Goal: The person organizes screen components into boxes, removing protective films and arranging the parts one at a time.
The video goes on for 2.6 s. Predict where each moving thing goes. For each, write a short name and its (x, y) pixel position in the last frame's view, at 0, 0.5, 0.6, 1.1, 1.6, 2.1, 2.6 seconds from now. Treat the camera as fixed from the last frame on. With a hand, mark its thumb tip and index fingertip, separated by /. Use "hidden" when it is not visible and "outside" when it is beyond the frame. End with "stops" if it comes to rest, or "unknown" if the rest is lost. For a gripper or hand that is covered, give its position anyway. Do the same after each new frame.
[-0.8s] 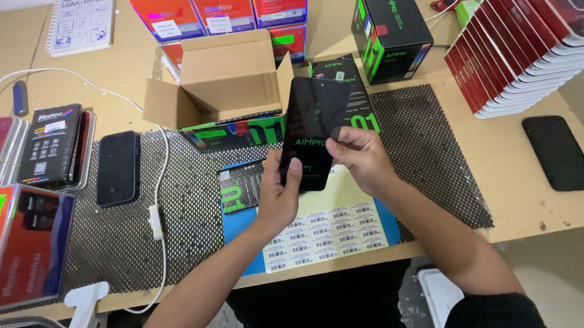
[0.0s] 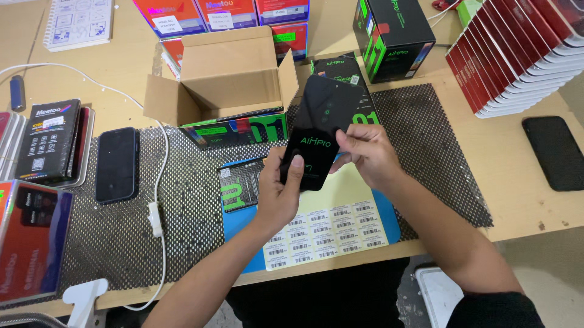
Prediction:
AiMPro phone screen with flex cable: (320, 133) (329, 147) (341, 161) (331, 137) (335, 107) (338, 105) (328, 113)
left hand: (296, 161)/(303, 169) (300, 161)/(308, 173) (312, 171)/(323, 178) (310, 172)/(331, 166) (336, 204)/(339, 185) (311, 194)/(338, 180) (323, 194)/(333, 186)
right hand: (340, 138)/(344, 156) (348, 148)/(335, 135) (338, 170)/(318, 122) (345, 146)/(352, 139) (344, 150)/(338, 134) (349, 144)/(341, 128) (339, 149)/(332, 138)

